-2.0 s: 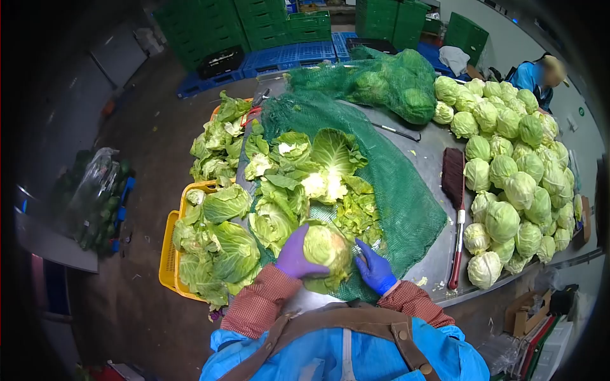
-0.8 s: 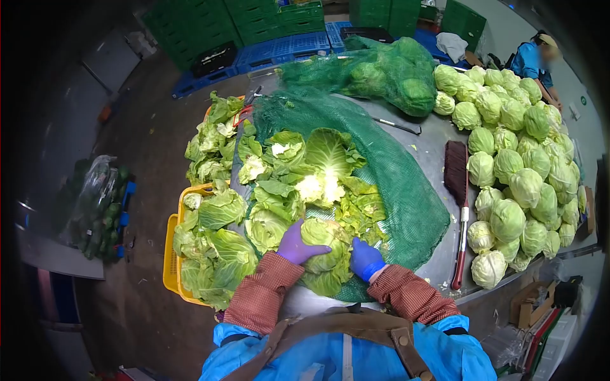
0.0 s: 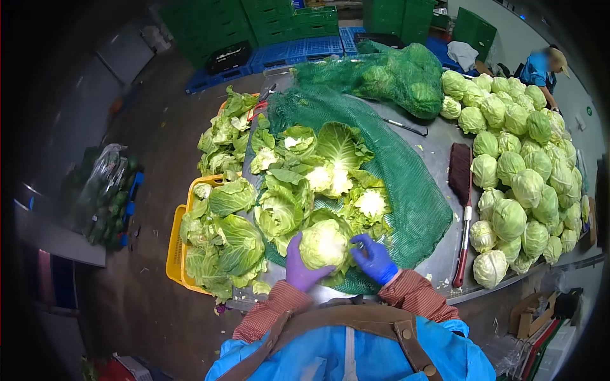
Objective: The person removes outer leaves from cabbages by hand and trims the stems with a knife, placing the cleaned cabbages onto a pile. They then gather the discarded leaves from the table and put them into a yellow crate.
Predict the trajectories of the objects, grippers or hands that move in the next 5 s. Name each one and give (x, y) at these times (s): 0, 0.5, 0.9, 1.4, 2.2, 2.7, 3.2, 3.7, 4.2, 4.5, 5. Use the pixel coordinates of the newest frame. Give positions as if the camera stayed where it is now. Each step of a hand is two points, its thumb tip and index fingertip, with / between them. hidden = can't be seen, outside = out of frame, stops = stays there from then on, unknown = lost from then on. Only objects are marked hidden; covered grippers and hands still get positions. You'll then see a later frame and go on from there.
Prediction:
pale green cabbage: (324, 246) (338, 241) (330, 241) (333, 241) (324, 249) (342, 238) (347, 240) (336, 251) (326, 251) (346, 249) (347, 238)
curved knife with wooden handle: (355, 246) (360, 243) (345, 242) (347, 244) (371, 242) (369, 234) (360, 233) (369, 230) (375, 237) (375, 229) (357, 234)
left hand: (330, 270)/(297, 236) (339, 258)/(313, 234) (340, 261)/(304, 233) (342, 262)/(308, 233) (325, 269)/(302, 235) (350, 263)/(323, 227) (353, 263)/(328, 230) (340, 275)/(313, 247) (319, 267)/(305, 233) (331, 248)/(305, 224) (353, 255)/(327, 213)
right hand: (352, 252)/(356, 241) (365, 253)/(368, 232) (353, 254)/(355, 232) (355, 256)/(359, 233) (372, 242)/(366, 247) (364, 244)/(374, 224) (366, 238)/(368, 220) (354, 241)/(368, 213) (365, 250)/(367, 234) (360, 240)/(365, 223) (364, 246)/(368, 226)

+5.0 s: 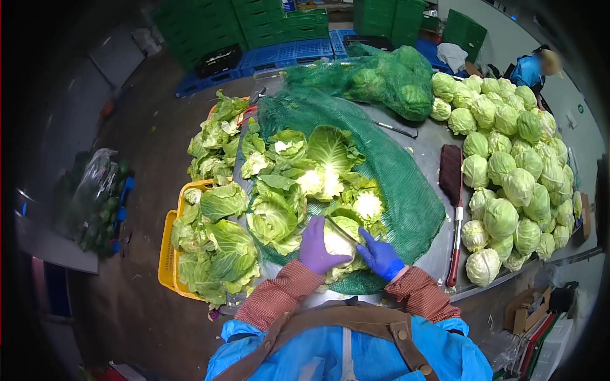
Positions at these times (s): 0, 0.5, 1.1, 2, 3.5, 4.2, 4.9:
curved knife with wooden handle: (350, 237) (351, 237) (353, 220) (354, 221) (338, 230) (328, 230) (358, 200)
left hand: (347, 258)/(319, 217) (344, 258)/(316, 219) (342, 266)/(318, 224) (345, 267)/(316, 232) (347, 259)/(322, 234) (347, 266)/(325, 234) (345, 273)/(325, 230)
right hand: (358, 249)/(361, 229) (355, 244)/(359, 222) (352, 239)/(360, 219) (353, 228)/(355, 212) (349, 232)/(342, 214) (346, 233)/(336, 219) (349, 208)/(351, 196)

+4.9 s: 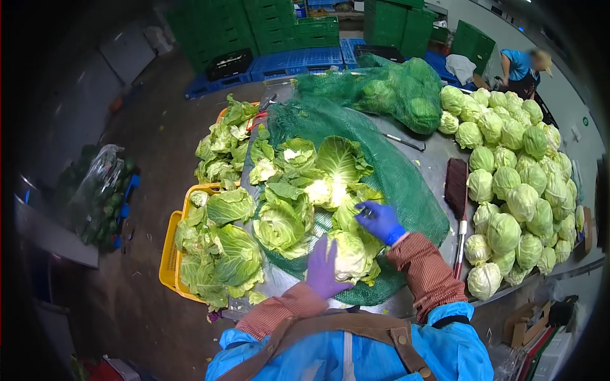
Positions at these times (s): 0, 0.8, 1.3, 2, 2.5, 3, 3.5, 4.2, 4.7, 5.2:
pale green cabbage: (347, 256) (317, 251) (301, 245) (290, 247) (341, 273) (339, 248) (349, 244) (333, 248) (323, 242) (322, 250)
curved knife with wooden handle: (365, 211) (369, 222) (361, 244) (379, 247) (372, 248) (376, 241) (357, 254) (392, 231) (397, 218) (408, 217)
pale cabbage leaf piece: hidden hidden hidden hidden hidden hidden hidden (374, 239) (377, 229) (388, 220)
left hand: (349, 283)/(331, 240) (291, 255)/(308, 241) (273, 250)/(299, 235) (277, 244)/(301, 233) (324, 304)/(325, 243) (346, 270)/(319, 231) (356, 268)/(329, 226) (339, 270)/(313, 233) (310, 257)/(311, 235) (291, 248)/(313, 235)
right hand: (356, 219)/(358, 208) (358, 246)/(360, 224) (359, 250)/(349, 236) (373, 253)/(367, 246) (370, 276)/(346, 244) (368, 245)/(373, 233) (368, 269)/(371, 245) (390, 240)/(390, 234) (398, 230)/(392, 224) (404, 225)/(406, 212)

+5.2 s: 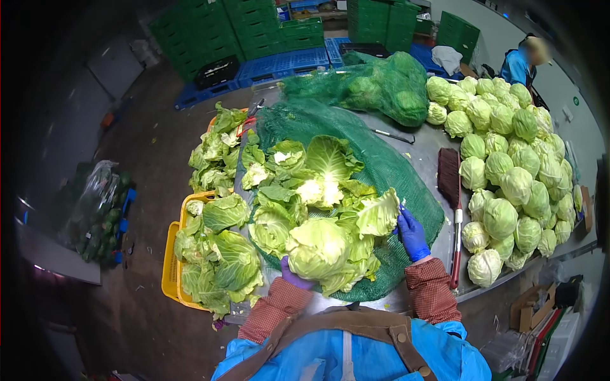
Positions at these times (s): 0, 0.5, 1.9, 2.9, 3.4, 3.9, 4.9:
pale green cabbage: (317, 249) (347, 282) (354, 282) (352, 280) (350, 275) (306, 234) (337, 227)
curved knife with wooden handle: (400, 210) (340, 241) (353, 248) (384, 214) (380, 221) (409, 240) (373, 227)
pale cabbage leaf piece: (379, 213) (413, 232) stops
left hand: (286, 249)/(307, 234) (326, 304)/(339, 246) (334, 306)/(350, 243) (335, 307)/(349, 244) (330, 301)/(341, 242) (283, 246)/(301, 221) (323, 242)/(315, 221)
right hand: (397, 217)/(398, 205) (347, 262)/(344, 240) (356, 270)/(352, 254) (383, 243)/(385, 240) (369, 238)/(367, 239) (407, 269)/(393, 259) (353, 248)/(363, 224)

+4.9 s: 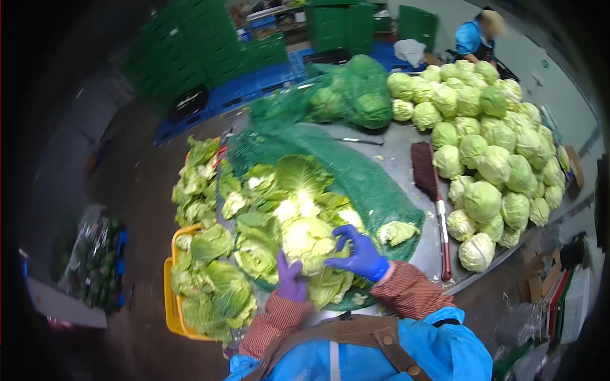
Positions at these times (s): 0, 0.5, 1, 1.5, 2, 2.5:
pale green cabbage: (309, 244) (311, 238) (420, 181) (516, 95) (516, 85) (516, 85)
curved knife with wooden handle: (345, 238) (367, 256) (427, 227) (514, 120) (510, 115) (379, 201)
left hand: (299, 261)/(290, 241) (295, 252)/(294, 233) (355, 238)/(356, 206) (342, 240)/(349, 228) (376, 256)/(372, 231) (339, 302)/(340, 300)
right hand: (328, 262)/(335, 237) (356, 275)/(346, 252) (444, 188)/(426, 174) (527, 104)/(519, 106) (509, 97)/(502, 90) (371, 212)/(372, 200)

